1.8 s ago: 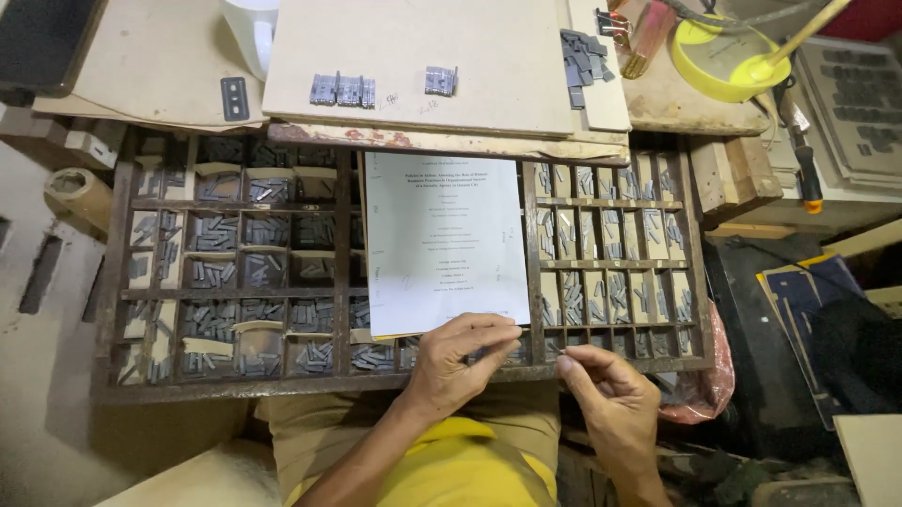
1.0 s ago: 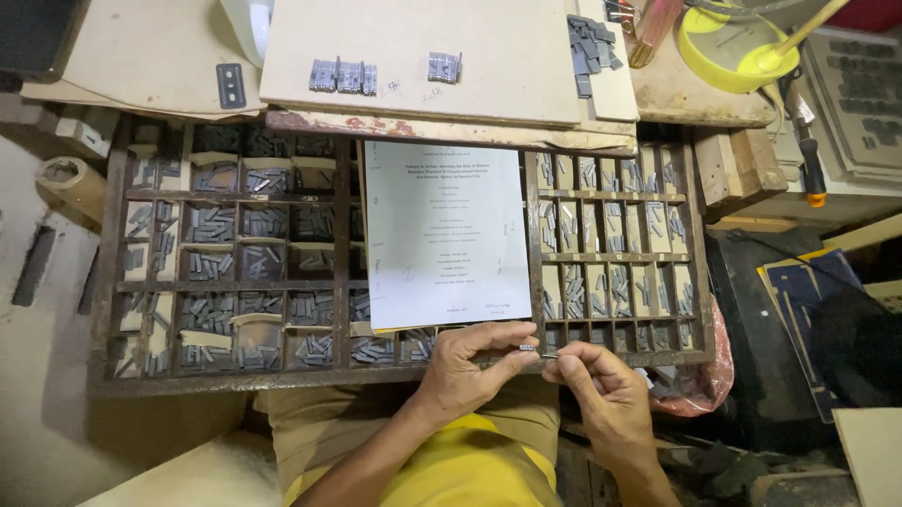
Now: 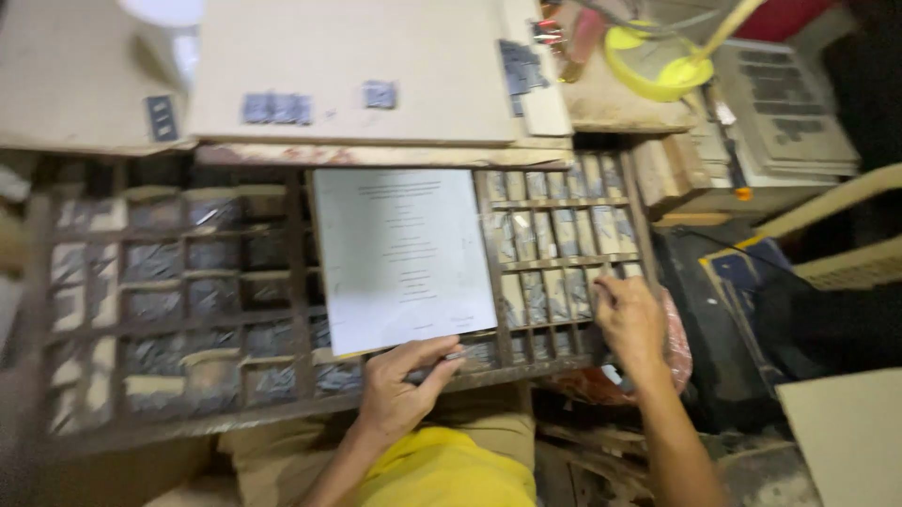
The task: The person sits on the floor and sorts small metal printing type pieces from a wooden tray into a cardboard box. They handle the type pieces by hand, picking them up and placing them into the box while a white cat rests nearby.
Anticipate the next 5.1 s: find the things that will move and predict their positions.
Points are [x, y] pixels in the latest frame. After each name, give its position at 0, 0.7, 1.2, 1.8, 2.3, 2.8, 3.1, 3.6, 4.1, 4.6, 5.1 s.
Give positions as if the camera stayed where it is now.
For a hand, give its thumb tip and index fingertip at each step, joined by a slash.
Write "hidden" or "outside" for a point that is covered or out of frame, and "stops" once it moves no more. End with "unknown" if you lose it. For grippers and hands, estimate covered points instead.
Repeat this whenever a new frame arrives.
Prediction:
short row of metal type: [452, 356] [459, 359] [465, 361] [486, 335] [521, 305] [520, 308] [520, 311] [522, 316] [525, 321] [537, 334] [532, 337]
single metal type piece: hidden [521, 346] [523, 359] [533, 345] [533, 306] hidden hidden hidden hidden hidden hidden
left hand: [458, 360]/[455, 340] [455, 371]/[458, 356] [472, 375]/[467, 340] [499, 345]/[492, 319] [525, 312]/[521, 287] [522, 314]/[520, 289] [522, 316]/[520, 293] [523, 320]/[523, 296] [523, 327]/[524, 305] [530, 348]/[526, 325] [522, 340]/[510, 323]
right hand: [600, 292]/[598, 281] [538, 345]/[532, 336] [540, 364]/[532, 352] [550, 347]/[545, 336] [541, 314]/[540, 303] [535, 320]/[536, 304] [534, 325]/[537, 307] [535, 328]/[533, 314] [533, 335]/[534, 317] [533, 354]/[571, 344] [532, 355]/[571, 354]

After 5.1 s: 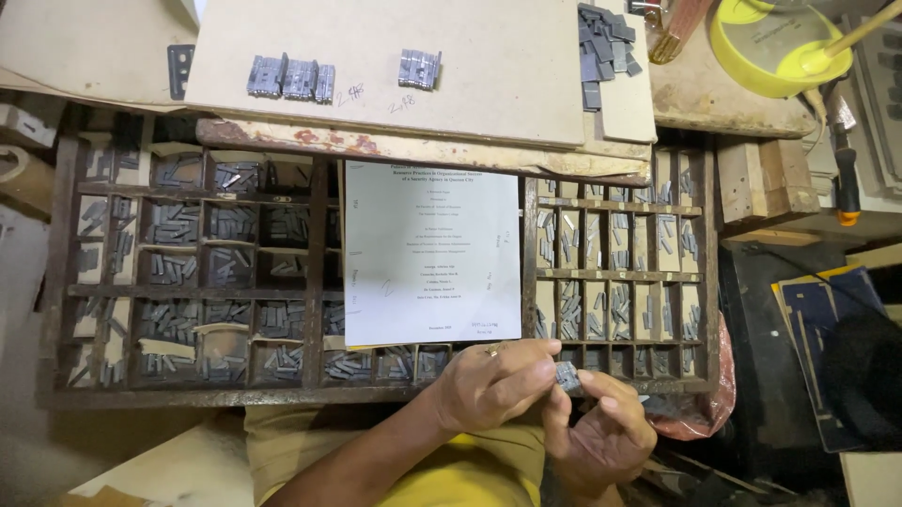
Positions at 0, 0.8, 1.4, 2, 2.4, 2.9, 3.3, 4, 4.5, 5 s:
short row of metal type: [567, 376] [560, 377] [566, 384] [557, 370] [544, 359] [544, 358] [540, 359] [522, 368] [516, 369] [530, 341]
left hand: [554, 376]/[544, 365] [555, 397]/[554, 380] [562, 403]/[559, 386] [548, 366]/[559, 354] [545, 369]/[548, 327] [541, 368]/[546, 328] [536, 366]/[541, 332] [518, 387]/[520, 349] [512, 387]/[515, 352] [487, 396]/[508, 373]
right hand: [562, 390]/[609, 403] [551, 398]/[597, 407] [553, 398]/[597, 406] [554, 380]/[584, 365] [557, 372]/[566, 355] [554, 370]/[564, 355] [551, 375]/[556, 355] [533, 384]/[536, 366] [529, 386]/[531, 370] [501, 406]/[512, 379]

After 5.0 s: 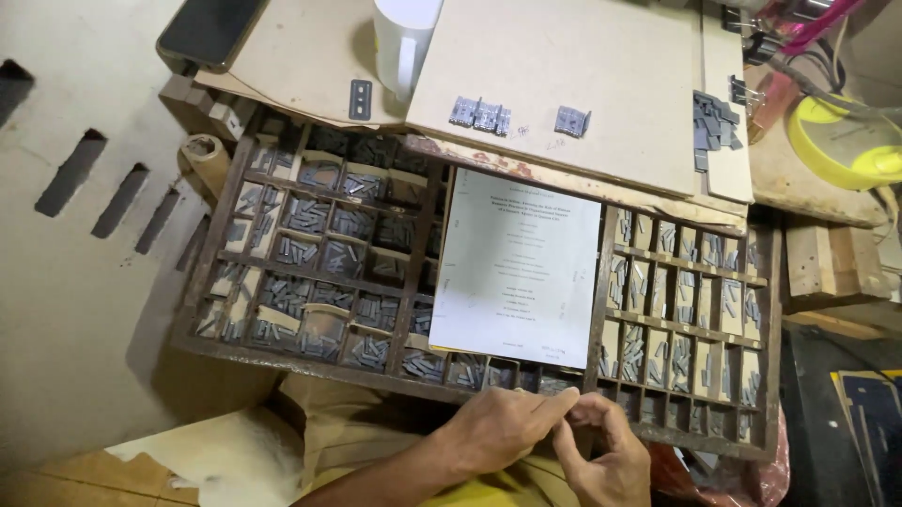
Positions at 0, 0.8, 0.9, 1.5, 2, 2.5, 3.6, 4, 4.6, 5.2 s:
short row of metal type: [603, 365] [645, 310] [666, 212] [611, 128] [585, 127] stops
printed paper sheet: [516, 268] [516, 268] [516, 268] [516, 268] [516, 268] [516, 268] [516, 268] [516, 268] [513, 259] [552, 238]
left hand: [552, 412]/[576, 392] [407, 340]/[401, 319] [413, 343]/[414, 315] [413, 338]/[412, 312] [412, 338]/[410, 309] [415, 330]/[416, 308] [538, 200]/[507, 135] [539, 207]/[521, 156] [421, 351]/[449, 326] [449, 263]/[468, 264]
right hand: [561, 426]/[573, 403] [646, 328]/[663, 314] [666, 239]/[681, 231] [613, 139]/[618, 118] [593, 113]/[580, 111] [770, 138]/[744, 182] [611, 137]/[599, 129] [616, 123]/[605, 123] [548, 368]/[545, 354] [499, 318]/[494, 305]

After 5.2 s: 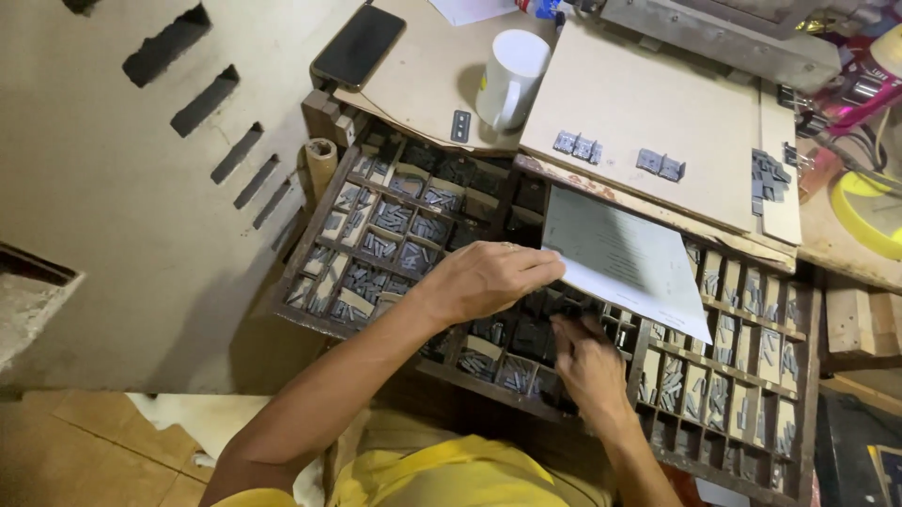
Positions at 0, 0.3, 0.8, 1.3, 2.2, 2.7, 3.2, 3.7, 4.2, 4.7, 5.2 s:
printed paper sheet: [623, 262] [626, 261] [621, 265] [619, 269] [580, 287] stops
small bunch of metal type: hidden hidden hidden hidden [664, 421] [648, 416] [633, 412] [617, 407] hidden hidden hidden
left hand: [534, 269]/[553, 270] [536, 268]/[564, 263] [528, 278]/[562, 272] [534, 287]/[563, 281] [592, 411]/[609, 390] [627, 428]/[647, 418] [563, 390]/[578, 377] [607, 420]/[626, 389] [583, 408]/[613, 390] [581, 400]/[598, 389] [582, 407]/[596, 390]
right hand: [557, 332]/[552, 321] [541, 307]/[547, 299] [540, 311]/[544, 305] [560, 293]/[567, 307] [673, 437]/[674, 422] [636, 448]/[641, 434] [650, 388]/[648, 379] [623, 406]/[616, 395] [695, 421]/[686, 401] [745, 421]/[745, 421] [634, 417]/[629, 412]

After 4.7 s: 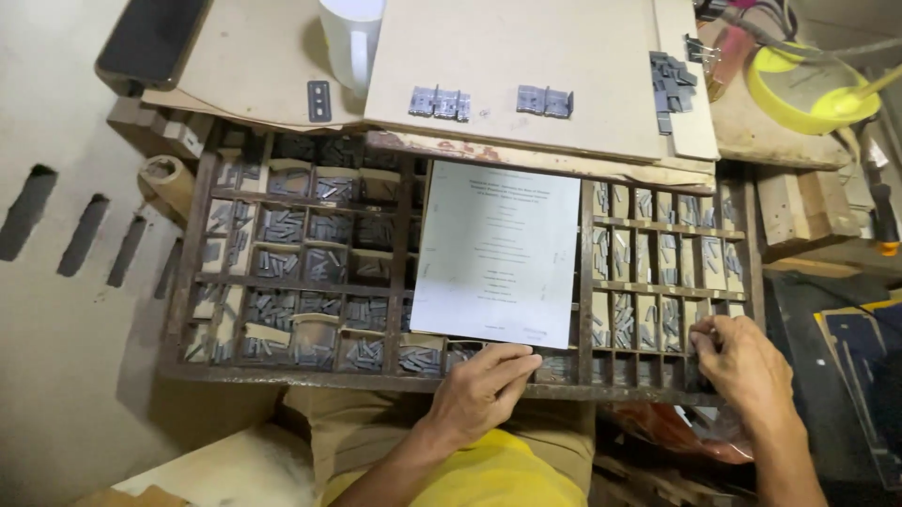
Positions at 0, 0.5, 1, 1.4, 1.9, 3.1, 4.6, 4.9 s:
small bunch of metal type: hidden hidden [537, 374] [545, 381] [537, 384] hidden [572, 109] [572, 109]
left hand: [525, 372]/[538, 359] [527, 380]/[535, 362] [530, 384]/[530, 360] [537, 387]/[536, 363] [538, 391]/[534, 350] [489, 382]/[483, 317] [446, 357]/[460, 335] [450, 358]/[461, 336]
right hand: [694, 338]/[695, 336] [584, 371]/[579, 366] [584, 371]/[570, 364] [568, 380]/[553, 372] [563, 383]/[540, 380] [579, 318]/[579, 305] [688, 111]/[689, 113] [696, 118]/[699, 108]

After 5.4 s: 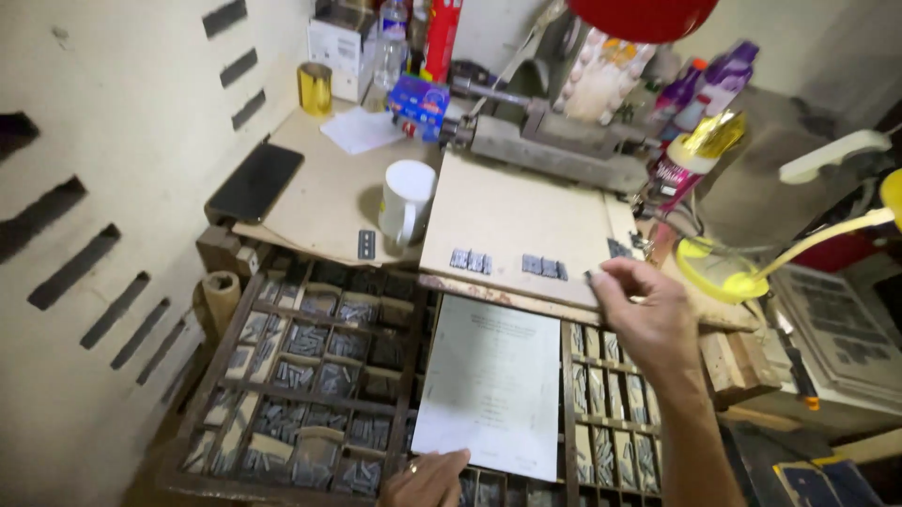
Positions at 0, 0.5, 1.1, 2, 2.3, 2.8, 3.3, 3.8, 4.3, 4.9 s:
flat metal spacer: [589, 277] [569, 269] hidden hidden hidden hidden hidden hidden hidden hidden
left hand: [459, 486]/[465, 455] [468, 489]/[468, 451] outside outside outside [385, 504]/[376, 481] [396, 501]/[390, 476] outside/[387, 496] outside outside
right hand: [600, 282]/[595, 278] [575, 266]/[568, 267] [456, 380]/[448, 373] [274, 464]/[270, 450] [256, 458]/[271, 456] [425, 457]/[417, 466] [431, 470]/[417, 473] [422, 498]/outside [348, 469]/[350, 458] [320, 453]/[317, 450]

